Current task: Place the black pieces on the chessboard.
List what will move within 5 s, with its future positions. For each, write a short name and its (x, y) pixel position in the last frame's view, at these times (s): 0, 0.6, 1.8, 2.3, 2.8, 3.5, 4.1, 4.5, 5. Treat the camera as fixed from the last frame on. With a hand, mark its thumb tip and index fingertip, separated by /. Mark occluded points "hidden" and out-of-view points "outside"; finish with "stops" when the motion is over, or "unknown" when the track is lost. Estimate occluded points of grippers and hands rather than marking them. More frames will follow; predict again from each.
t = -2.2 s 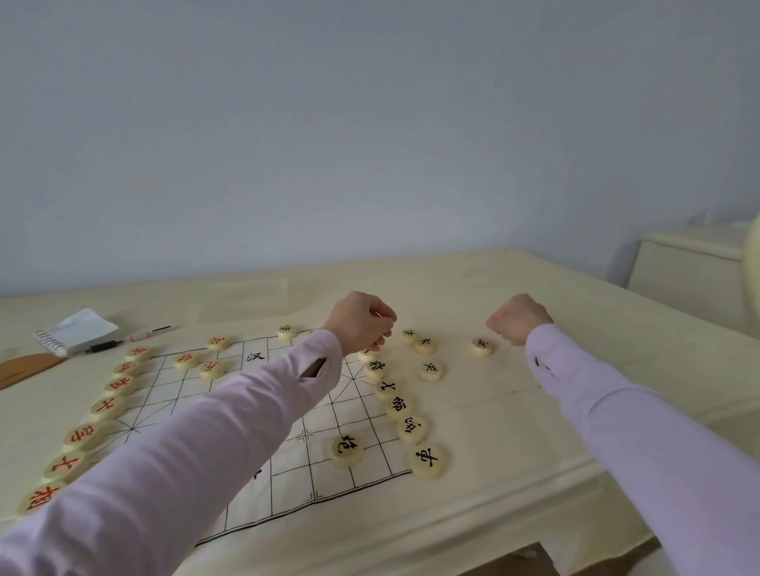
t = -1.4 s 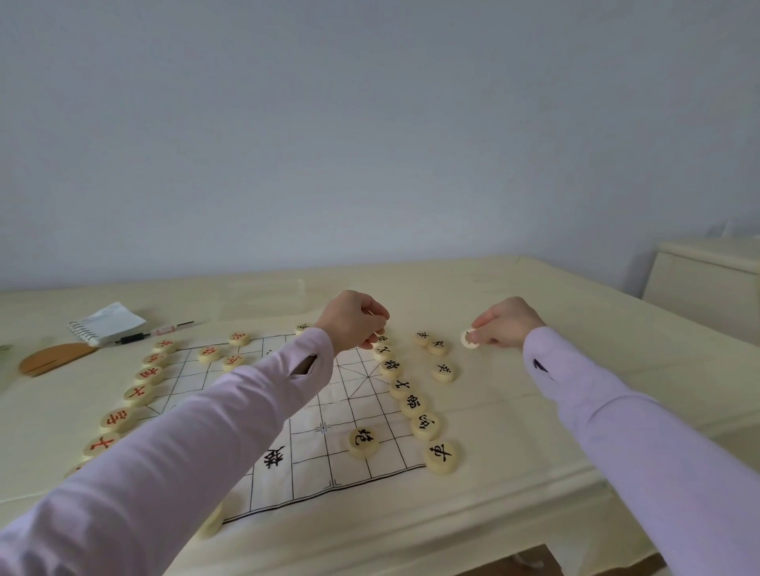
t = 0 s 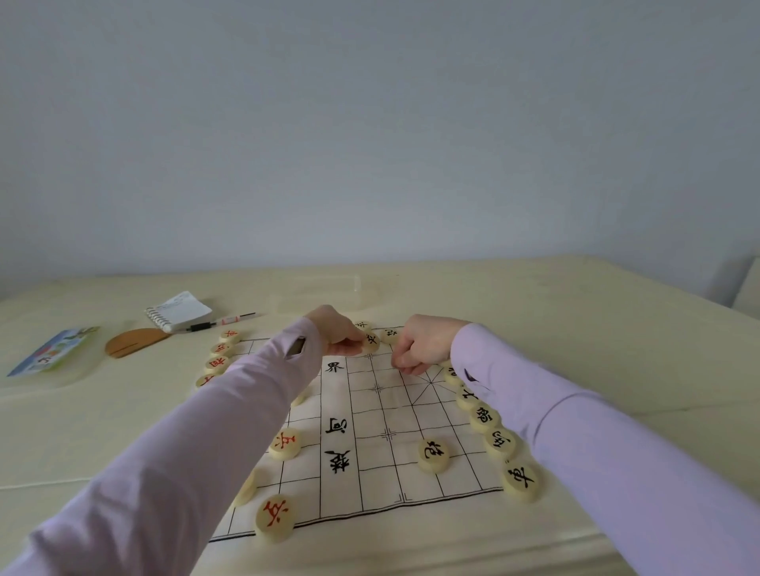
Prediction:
round chess piece with black soldier character: hidden hidden (486, 345) (481, 341) (402, 325) (365, 360) (375, 385) stops
left hand: (361, 340)/(359, 339) (371, 325)/(368, 325) (392, 329)/(397, 328) (363, 325)/(368, 323) (374, 313)/(369, 329) (369, 352)/(359, 362) (375, 375)/(365, 379) (390, 348)/(390, 348) (402, 347)/(403, 347)
right hand: (397, 362)/(393, 369) (411, 335)/(403, 329) (481, 349)/(490, 346) (485, 341)/(486, 329) (404, 325)/(405, 324) (391, 343)/(390, 344) (409, 341)/(407, 346) (478, 345)/(482, 341) (524, 391)/(509, 365)

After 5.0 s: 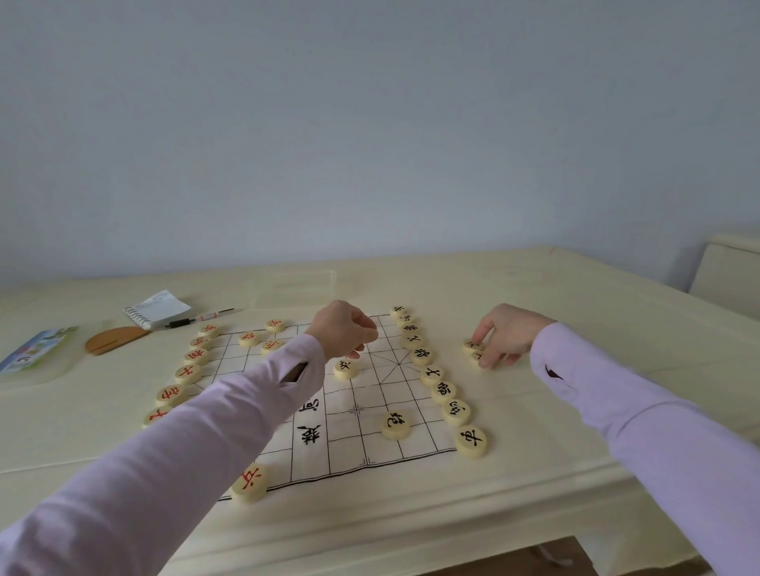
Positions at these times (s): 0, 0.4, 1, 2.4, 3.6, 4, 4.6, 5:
round chess piece with black soldier character: (471, 347) (469, 345) (466, 343) (299, 333) (359, 402) stops
left hand: (371, 332)/(372, 333) (371, 332)/(374, 333) (337, 344)/(339, 346) (295, 328)/(294, 333) (343, 356)/(345, 356) (343, 358)/(345, 358) (390, 340)/(392, 345) (400, 341)/(401, 344)
right hand: (482, 367)/(471, 345) (463, 345)/(477, 329) (453, 357)/(469, 341) (345, 376)/(347, 368) (387, 401)/(383, 386) (385, 435)/(376, 412) (477, 345)/(475, 339) (479, 359)/(473, 344)

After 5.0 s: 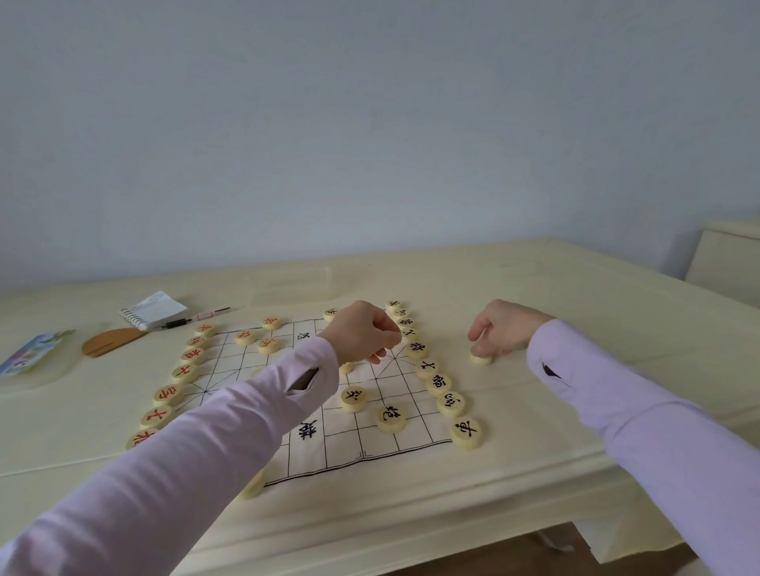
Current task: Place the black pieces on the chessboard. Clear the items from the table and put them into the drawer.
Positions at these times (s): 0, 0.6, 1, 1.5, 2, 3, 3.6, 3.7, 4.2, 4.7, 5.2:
round chess piece with black soldier character: (481, 354) (473, 340) (377, 358) (360, 429) (367, 441) (383, 459) hidden hidden hidden hidden hidden
clear plastic box: (291, 285) (291, 285) (291, 285) (291, 285) (291, 285) (291, 285) (278, 290) (279, 290) (200, 265) (45, 342) (63, 397)
left hand: (395, 336)/(396, 339) (380, 338)/(383, 341) (378, 345)/(371, 352) (359, 419)/(359, 423) (365, 440)/(362, 439) (232, 328)/(229, 325) (211, 302)/(210, 293) (211, 300)/(212, 295) (123, 265)/(120, 272) outside (4, 385)/(14, 361)
right hand: (474, 351)/(469, 337) (470, 349)/(472, 340) (381, 351)/(377, 348) (366, 392)/(362, 388) (363, 396)/(359, 388) (272, 306)/(282, 298) (273, 292)/(282, 287) (275, 295)/(282, 291) (201, 279)/(221, 278) (62, 353)/(96, 346) (125, 374)/(102, 389)

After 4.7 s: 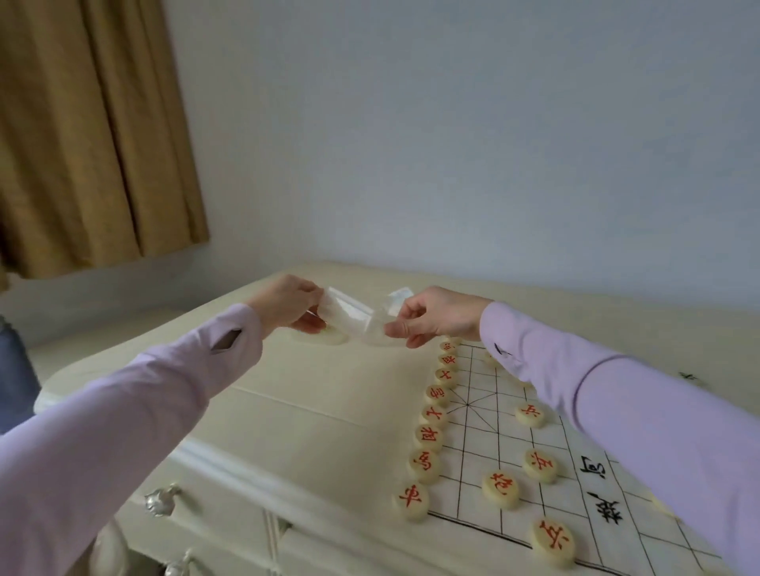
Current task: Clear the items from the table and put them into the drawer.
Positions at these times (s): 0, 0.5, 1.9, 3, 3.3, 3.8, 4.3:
clear plastic box: (361, 317) (359, 365) (360, 384) (360, 384) (356, 378) (354, 376) (342, 344)
clear plastic lid with colorful label: (324, 318) (325, 317) (357, 314) (367, 343) (363, 344) (361, 347) (337, 324)
left hand: (317, 293)/(328, 307) (316, 338)/(320, 320) (374, 330)/(352, 311) (385, 388)/(358, 340) (374, 386)/(365, 335) (369, 387)/(365, 330) (332, 359)/(320, 315)
right hand: (381, 333)/(398, 333) (406, 363)/(385, 369) (396, 332)/(400, 324) (392, 328)/(405, 326) (384, 331)/(400, 326) (388, 331)/(400, 331) (389, 323)/(388, 319)

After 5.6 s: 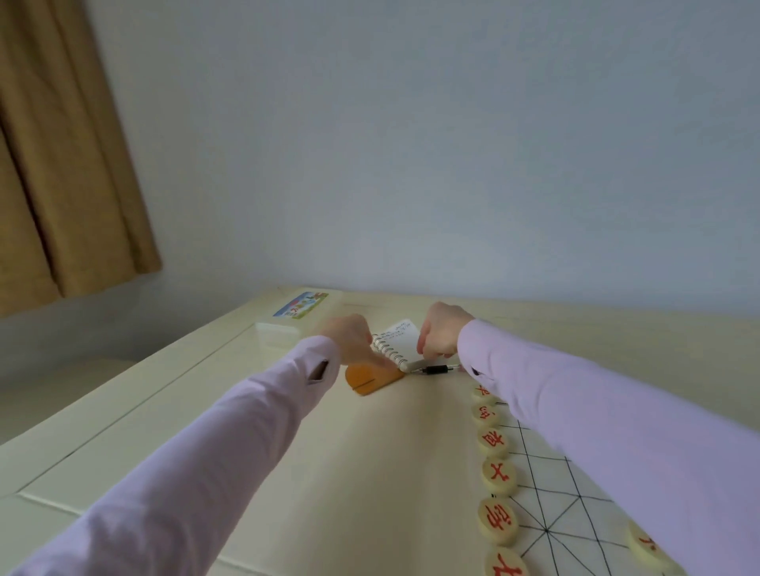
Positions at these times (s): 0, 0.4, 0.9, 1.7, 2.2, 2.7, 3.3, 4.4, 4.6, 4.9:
orange semicircular comb: (373, 375) (368, 388) (332, 442) outside outside outside outside stops
small white spiral notebook: (400, 344) (400, 344) (400, 344) (400, 344) (400, 344) (400, 344) hidden (419, 345) stops
pink pen with black grip: (446, 368) (446, 368) (446, 368) (446, 368) (446, 368) (446, 368) hidden (452, 368) (477, 343) (489, 312)
left hand: (393, 365)/(370, 350) (392, 389)/(360, 370) (331, 382)/(328, 407) outside outside outside (225, 472)/(264, 439) (408, 336)/(392, 346) (417, 351)/(398, 351) (399, 360)/(395, 357)
right hand: (429, 356)/(421, 343) (421, 368)/(416, 353) (324, 422)/(331, 409) outside outside/(195, 538) outside (318, 456)/(332, 427) (488, 350)/(474, 347) (505, 332)/(493, 325) (511, 336)/(503, 339)

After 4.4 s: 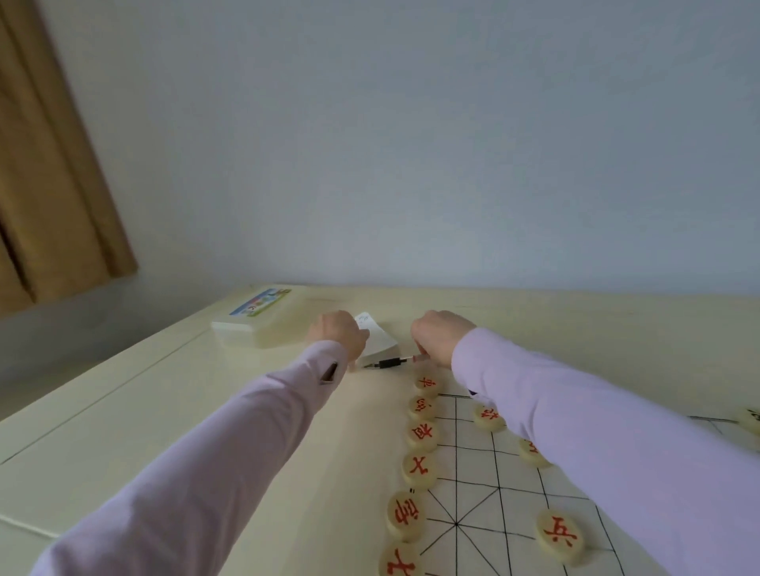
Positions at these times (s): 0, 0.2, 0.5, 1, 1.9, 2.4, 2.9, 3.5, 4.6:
small white spiral notebook: (372, 338) (372, 339) (367, 344) (360, 345) (247, 386) outside outside outside hidden
pink pen with black grip: (406, 360) (430, 334) (437, 302) (398, 305) (302, 345) (65, 504) outside outside hidden
left hand: (361, 330)/(346, 340) (370, 344)/(353, 345) (350, 354)/(343, 351) (341, 342)/(334, 344) (252, 376)/(261, 372) outside outside outside outside/(6, 561)
right hand: (436, 341)/(425, 338) (453, 322)/(444, 316) (455, 326)/(448, 330) (399, 312)/(387, 323) (291, 342)/(287, 363) (90, 491)/(64, 516) outside outside outside

